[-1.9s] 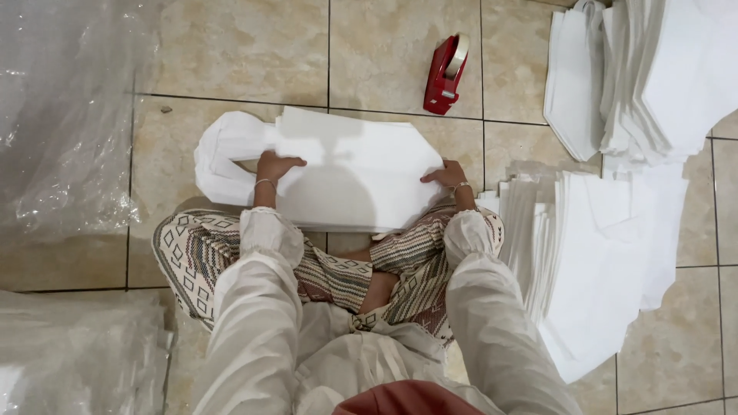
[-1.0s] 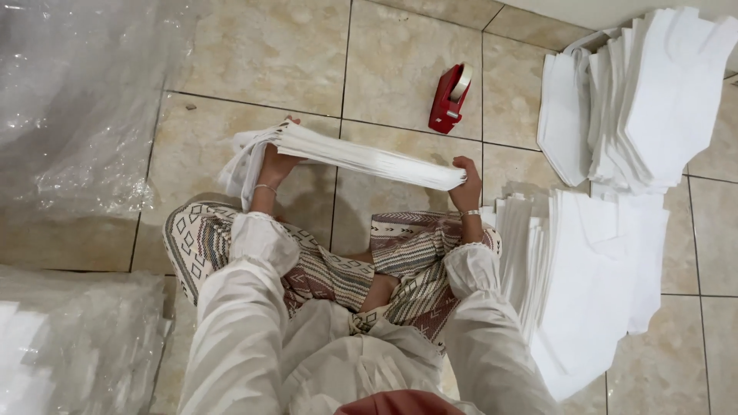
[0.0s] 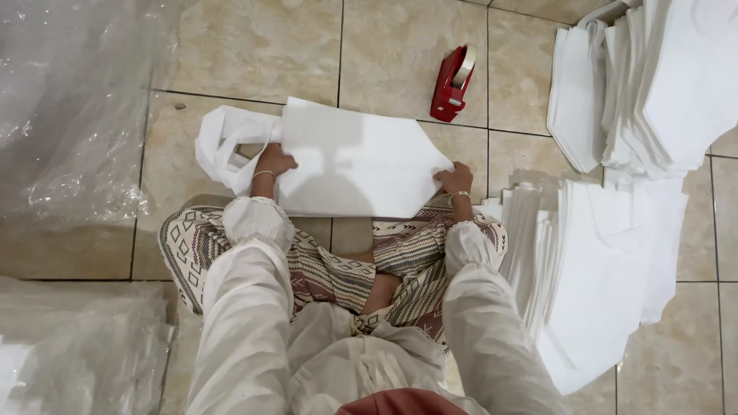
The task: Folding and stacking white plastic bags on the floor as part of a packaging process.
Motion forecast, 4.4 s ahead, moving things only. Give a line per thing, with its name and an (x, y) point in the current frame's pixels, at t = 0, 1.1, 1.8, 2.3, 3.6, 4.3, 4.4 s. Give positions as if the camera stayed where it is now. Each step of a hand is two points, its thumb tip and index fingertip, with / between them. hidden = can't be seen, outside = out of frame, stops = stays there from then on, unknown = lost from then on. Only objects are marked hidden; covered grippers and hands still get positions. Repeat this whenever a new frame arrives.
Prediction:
stack of white bags: (348, 161) (331, 156) stops
white handled bag bundle: (597, 282) (597, 282) (519, 247) (464, 119) (362, 160) stops
white handled bag bundle: hidden hidden (591, 290) (591, 290) (591, 290) (551, 277) (545, 271)
left hand: (295, 164)/(289, 157) (476, 226)/(480, 212) (477, 195)/(491, 173) (293, 191)/(288, 146) (397, 203)/(397, 190) (507, 207)/(513, 197) (512, 199)/(515, 196)
right hand: (435, 175)/(448, 165) (527, 242)/(570, 236) (476, 272)/(494, 247) (449, 168)/(461, 148) (437, 206)/(451, 185) (495, 283)/(515, 255) (492, 277)/(511, 247)

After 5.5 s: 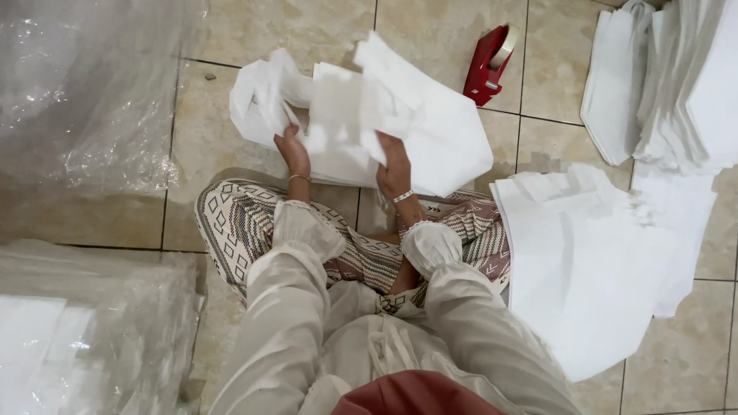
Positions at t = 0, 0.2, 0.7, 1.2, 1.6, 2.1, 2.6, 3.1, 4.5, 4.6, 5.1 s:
white handled bag bundle: (415, 124) (394, 130) (401, 137) (401, 137) (401, 137) (401, 137) hidden hidden hidden hidden hidden
white handled bag bundle: (571, 271) (571, 271) (571, 271) (577, 268) (549, 226) (503, 144) (435, 118) (399, 130) (387, 130) stops
white handled bag bundle: hidden hidden hidden hidden hidden (610, 287) (610, 287) (610, 287) (598, 272) (566, 264) (455, 140)
left hand: (294, 124)/(276, 130) (298, 123)/(290, 119) (405, 169)/(410, 165) (523, 203)/(523, 159) (507, 174)/(521, 172) (340, 172)/(336, 109) (287, 114)/(260, 115) (330, 135)/(298, 112) (549, 202)/(587, 192) (509, 208)/(552, 195) (439, 133)/(436, 128)
right hand: (386, 151)/(376, 133) (352, 177)/(339, 156) (397, 179)/(397, 181) (497, 237)/(537, 217) (489, 221)/(513, 200) (489, 155)/(487, 139) (416, 146)/(417, 119) (336, 181)/(337, 149) (560, 267)/(563, 246) (549, 261)/(546, 241) (406, 201)/(451, 172)

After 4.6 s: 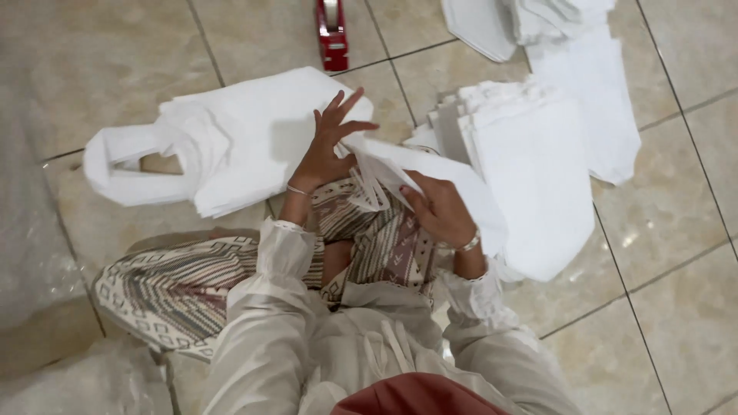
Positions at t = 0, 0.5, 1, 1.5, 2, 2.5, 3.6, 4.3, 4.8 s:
white handled bag bundle: (427, 184) (277, 118) (332, 83) (284, 120) (269, 130) (259, 137) stops
white handled bag bundle: (533, 184) (533, 184) (533, 184) (533, 184) (533, 184) (533, 184) (457, 169) (327, 143) (312, 101)
left hand: (352, 158)/(381, 127) (250, 121)/(254, 116) (210, 191)/(176, 144) (142, 165)/(141, 164) (179, 167)/(143, 168) (250, 172)/(238, 149) (402, 145)/(424, 113) (255, 141)/(254, 141) (256, 181)/(258, 182)
right hand: (407, 190)/(395, 172) (270, 195)/(274, 151) (340, 126)/(353, 129) (279, 149)/(288, 147) (231, 214)/(218, 171) (266, 174)/(263, 156) (456, 186)/(447, 169) (294, 204)/(292, 151) (299, 142)/(297, 160)

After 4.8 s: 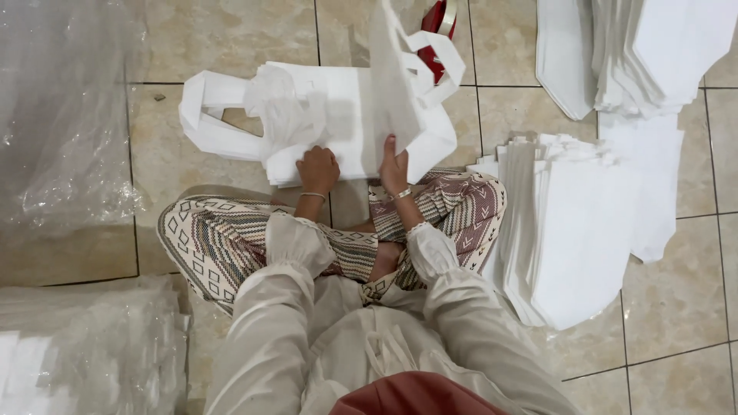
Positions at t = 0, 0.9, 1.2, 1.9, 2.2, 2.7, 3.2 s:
white handled bag bundle: (409, 104) (358, 120) (354, 125) stops
white handled bag bundle: (582, 236) (582, 236) (582, 236) (547, 221) (479, 152) (403, 150) (409, 108)
left hand: (331, 162)/(331, 163) (300, 142)/(286, 129) (368, 165)/(357, 155) (537, 185)/(546, 144) (440, 147)/(426, 146) (322, 143)/(322, 144) (329, 162)/(329, 157)
right hand: (394, 139)/(379, 154) (323, 193)/(318, 150) (411, 176)/(417, 160) (548, 247)/(542, 234) (588, 167)/(608, 148) (339, 217)/(353, 162) (390, 140)/(395, 127)

